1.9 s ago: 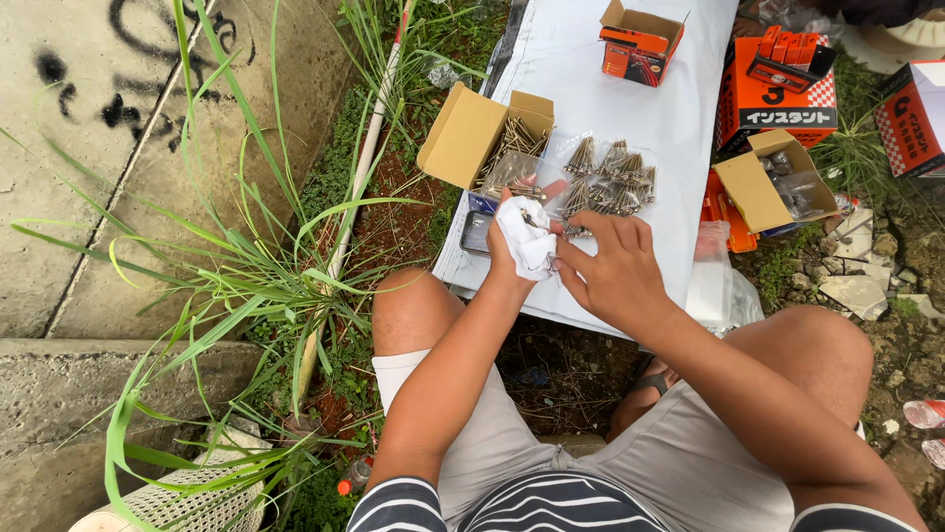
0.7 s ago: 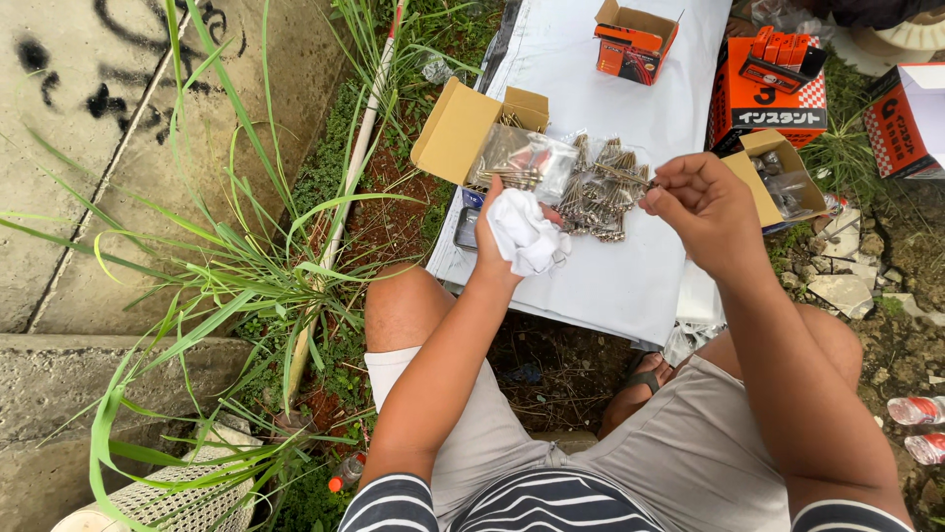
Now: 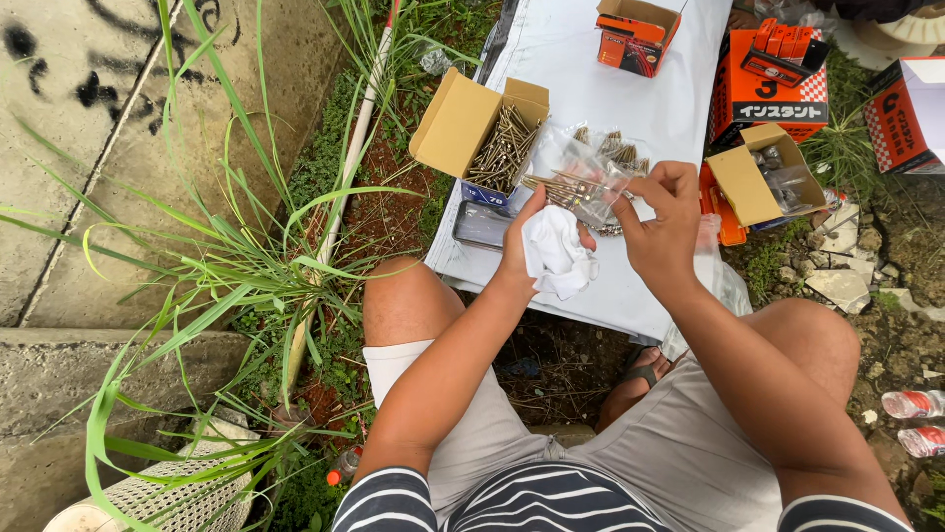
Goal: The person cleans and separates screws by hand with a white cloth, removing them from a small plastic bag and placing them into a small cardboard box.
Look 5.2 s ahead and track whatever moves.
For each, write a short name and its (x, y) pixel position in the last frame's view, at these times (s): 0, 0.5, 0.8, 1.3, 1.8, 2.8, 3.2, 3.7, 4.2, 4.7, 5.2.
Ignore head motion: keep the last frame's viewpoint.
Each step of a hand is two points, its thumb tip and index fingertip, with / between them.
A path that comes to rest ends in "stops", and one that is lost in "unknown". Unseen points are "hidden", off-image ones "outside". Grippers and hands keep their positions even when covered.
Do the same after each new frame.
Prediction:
white cloth: (557, 250) (556, 252) (546, 248) (459, 212) (443, 203) (500, 206) (528, 228) (517, 223) (494, 215) (493, 220) (535, 249)
small clear plastic bag of screws: (576, 179) (576, 181) (569, 177) (483, 150) (454, 142) (497, 145) (525, 172) (513, 156) (485, 143) (490, 151) (543, 167)
long metal screw: hidden hidden hidden hidden hidden hidden (542, 209) (545, 220) (524, 233) (603, 187) (591, 194)
left hand: (539, 196)/(588, 250) (546, 199)/(591, 252) (530, 186)/(587, 185) (439, 152)/(485, 137) (412, 149)/(459, 130) (472, 163)/(509, 166) (507, 190)/(532, 202) (487, 173)/(516, 159) (452, 161)/(486, 140) (445, 164)/(480, 135) (514, 188)/(548, 162)
right hand: (616, 197)/(621, 195) (602, 203)/(586, 190) (603, 215)/(582, 190) (592, 183)/(587, 165) (508, 152)/(514, 151) (554, 170)/(546, 148) (556, 246)/(538, 220) (567, 247)/(550, 227) (549, 259)/(536, 251) (640, 196)/(626, 193) (621, 212)/(618, 202)

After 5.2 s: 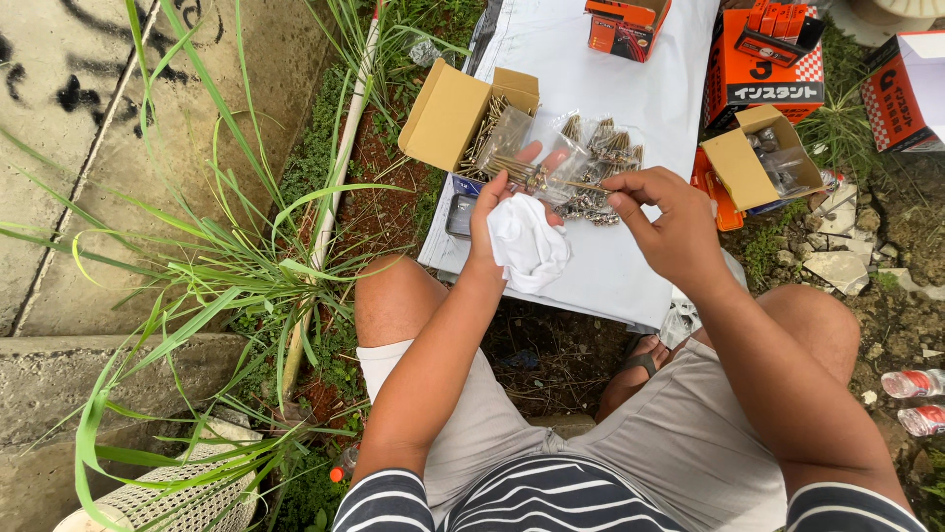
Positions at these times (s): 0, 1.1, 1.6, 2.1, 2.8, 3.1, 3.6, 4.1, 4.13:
white cloth: (527, 242) (557, 255) (447, 197) (440, 192) (458, 188) (486, 190) (511, 216) (528, 226) (529, 226)
small clear plastic bag of screws: (533, 158) (564, 175) (435, 124) (422, 118) (435, 125) (459, 131) (503, 159) (536, 172) (538, 172)
long metal screw: hidden hidden hidden hidden hidden (525, 155) (523, 206) (539, 212) (541, 214)
left hand: (503, 181)/(538, 153) (557, 194)/(567, 213) (409, 143)/(436, 116) (398, 143)/(423, 115) (413, 146)/(434, 121) (433, 153)/(454, 129) (479, 170)/(527, 160) (524, 168)/(571, 183) (525, 166)/(566, 181)
right hand: (612, 203)/(609, 193) (582, 194)/(571, 181) (563, 178)/(557, 156) (492, 154)/(500, 144) (526, 153)/(527, 148) (557, 177)/(541, 165) (551, 243)/(533, 220) (551, 232)/(557, 233) (552, 231)/(558, 231)

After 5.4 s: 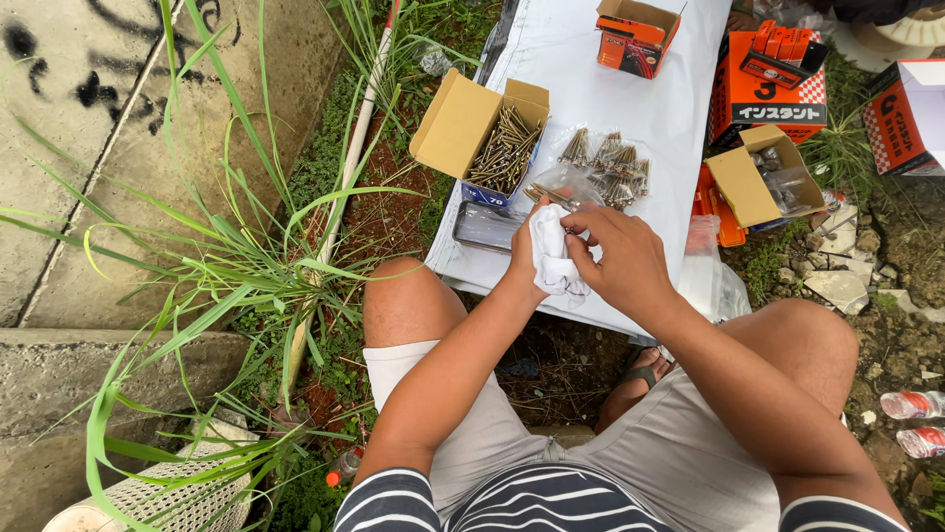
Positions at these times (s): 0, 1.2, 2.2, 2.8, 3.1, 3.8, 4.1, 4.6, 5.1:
white cloth: (554, 251) (530, 230) (554, 249) (458, 207) (444, 202) (452, 210) (459, 209) (490, 227) (502, 234)
small clear plastic bag of screws: (564, 189) (527, 162) (577, 188) (466, 137) (448, 132) (459, 140) (467, 140) (498, 150) (534, 166)
long metal screw: hidden hidden hidden hidden hidden hidden (524, 134) (504, 225) (497, 247)
left hand: (554, 200)/(576, 199) (501, 165)/(548, 163) (552, 197)/(579, 242) (464, 151)/(499, 188) (442, 136)/(485, 164) (427, 138)/(481, 147) (426, 141)/(480, 138) (467, 159)/(513, 150) (497, 159)/(550, 159)
right hand: (572, 244)/(567, 237) (630, 207)/(634, 195) (604, 213)/(594, 208) (569, 185)/(568, 169) (510, 175)/(510, 176) (511, 155)/(513, 155) (537, 130)/(533, 129) (543, 239)/(529, 229) (525, 267)/(519, 265)

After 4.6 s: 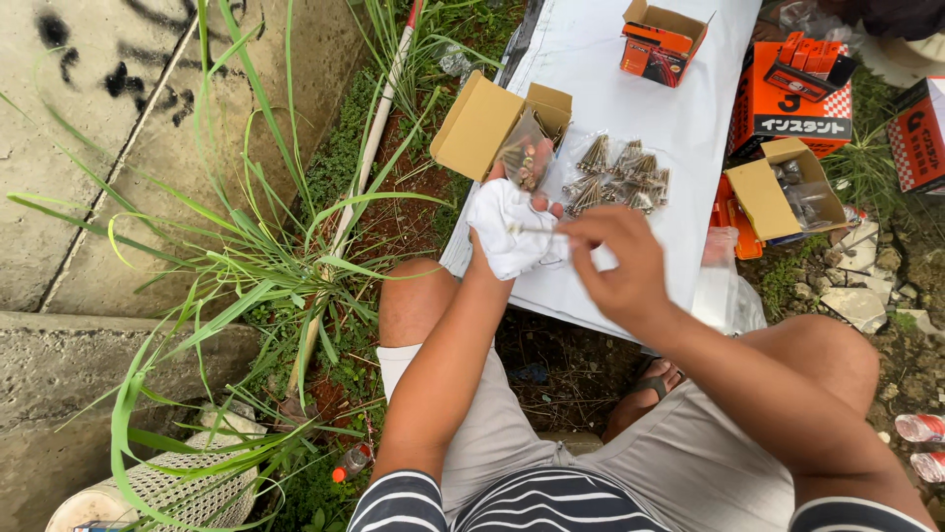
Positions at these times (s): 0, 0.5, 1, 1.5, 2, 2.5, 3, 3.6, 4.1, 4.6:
white cloth: (514, 229) (524, 237) (522, 235) (529, 238) (527, 238) (527, 238) (533, 236) (545, 237) (576, 254) (561, 242)
small clear plastic bag of screws: (526, 152) (561, 170) (560, 173) (574, 179) (571, 180) (572, 180) (573, 170) (559, 164) (584, 183) (582, 180)
long metal screw: (534, 231) (525, 252) (521, 251) (524, 254) (521, 256) (523, 258) (571, 230) (622, 201) (596, 190) hidden
left hand: (493, 160)/(541, 153) (524, 161)/(577, 163) (527, 161)/(582, 166) (536, 171)/(592, 182) (537, 171)/(593, 188) (539, 174)/(597, 198) (530, 170)/(582, 195) (527, 184)/(554, 165) (558, 196)/(580, 175) (551, 167)/(600, 202)
right hand: (573, 247)/(560, 236) (553, 274)/(547, 271) (535, 267)/(545, 266) (527, 267)/(535, 255) (526, 268)/(528, 252) (527, 270)/(529, 254) (550, 266)/(545, 251) (639, 222)/(651, 205) (613, 202)/(635, 205) (609, 214)/(606, 210)

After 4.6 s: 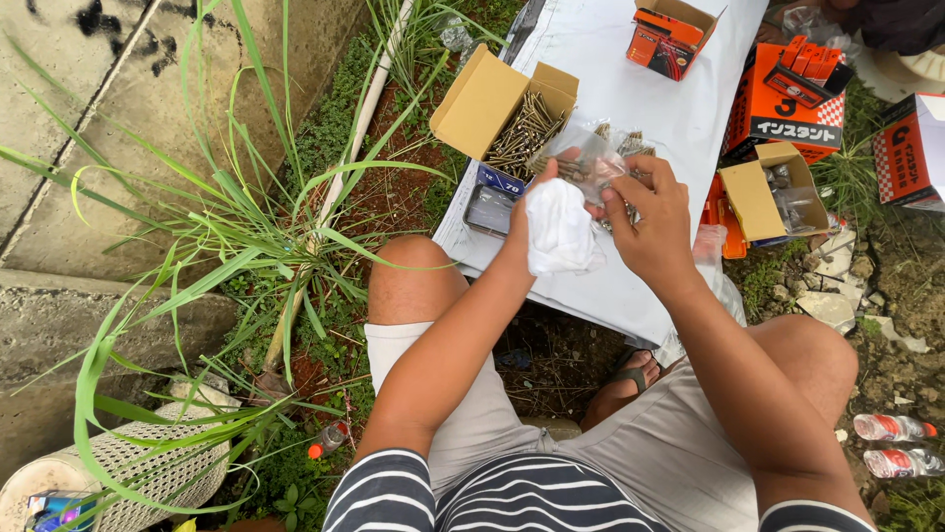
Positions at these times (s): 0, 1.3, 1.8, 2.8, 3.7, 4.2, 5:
white cloth: (560, 228) (489, 198) (485, 189) (554, 222) (559, 223) (531, 208) (580, 246)
small clear plastic bag of screws: (586, 164) (508, 120) (488, 119) (582, 166) (578, 173) (534, 134) (601, 179)
long metal screw: hidden hidden hidden (564, 215) (607, 213) (585, 208) hidden
left hand: (554, 150)/(602, 189) (460, 127)/(520, 142) (453, 133)/(484, 116) (539, 153)/(562, 205) (545, 165)/(568, 190) (505, 146)/(547, 189) (574, 197)/(586, 208)
right hand: (612, 200)/(609, 196) (528, 144)/(533, 153) (553, 139)/(556, 153) (580, 237)/(617, 215) (625, 225)/(627, 214) (619, 226)/(615, 214) (627, 193)/(624, 192)

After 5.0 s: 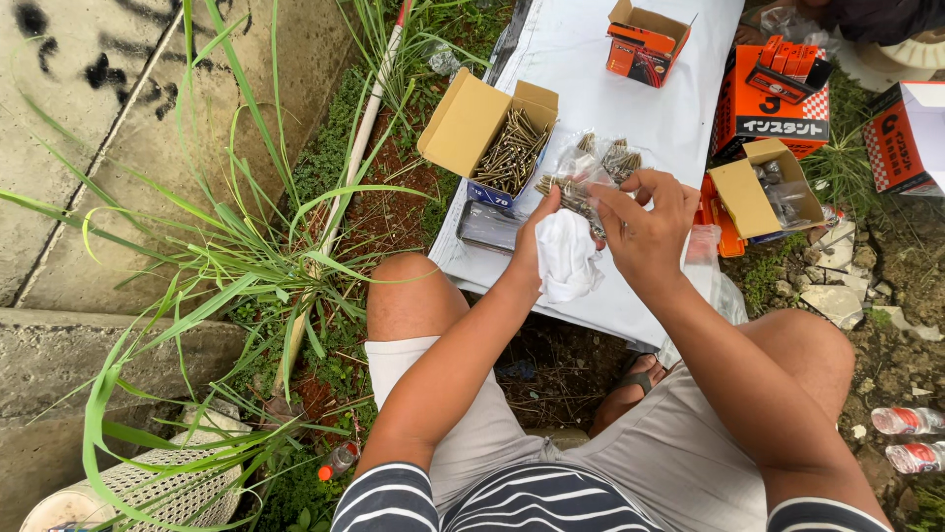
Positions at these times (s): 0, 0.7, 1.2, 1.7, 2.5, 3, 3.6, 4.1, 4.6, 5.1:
white cloth: (565, 254) (553, 255) (544, 258) (544, 258) (543, 256) (449, 205) (451, 202) (462, 205) (521, 218) (514, 221)
small clear plastic bag of screws: (577, 189) (587, 182) (587, 185) (585, 186) (584, 184) (453, 128) (449, 131) (470, 139) (512, 150) (503, 148)
long metal screw: hidden hidden hidden hidden hidden hidden hidden hidden (555, 196) (580, 224)
left hand: (556, 208)/(568, 217) (556, 198)/(588, 254) (561, 187)/(587, 250) (562, 187)/(588, 239) (550, 172)/(604, 205) (458, 154)/(501, 181) (443, 145)/(482, 170) (448, 137)/(484, 164) (498, 160)/(543, 194) (494, 162)/(520, 194)
right hand: (598, 201)/(596, 200) (628, 206)/(613, 205) (631, 212)/(619, 217) (631, 213)/(619, 218) (628, 213)/(616, 219) (551, 173)/(548, 165) (504, 157)/(506, 159) (516, 165)/(516, 160) (574, 201)/(578, 185) (612, 240)/(607, 233)

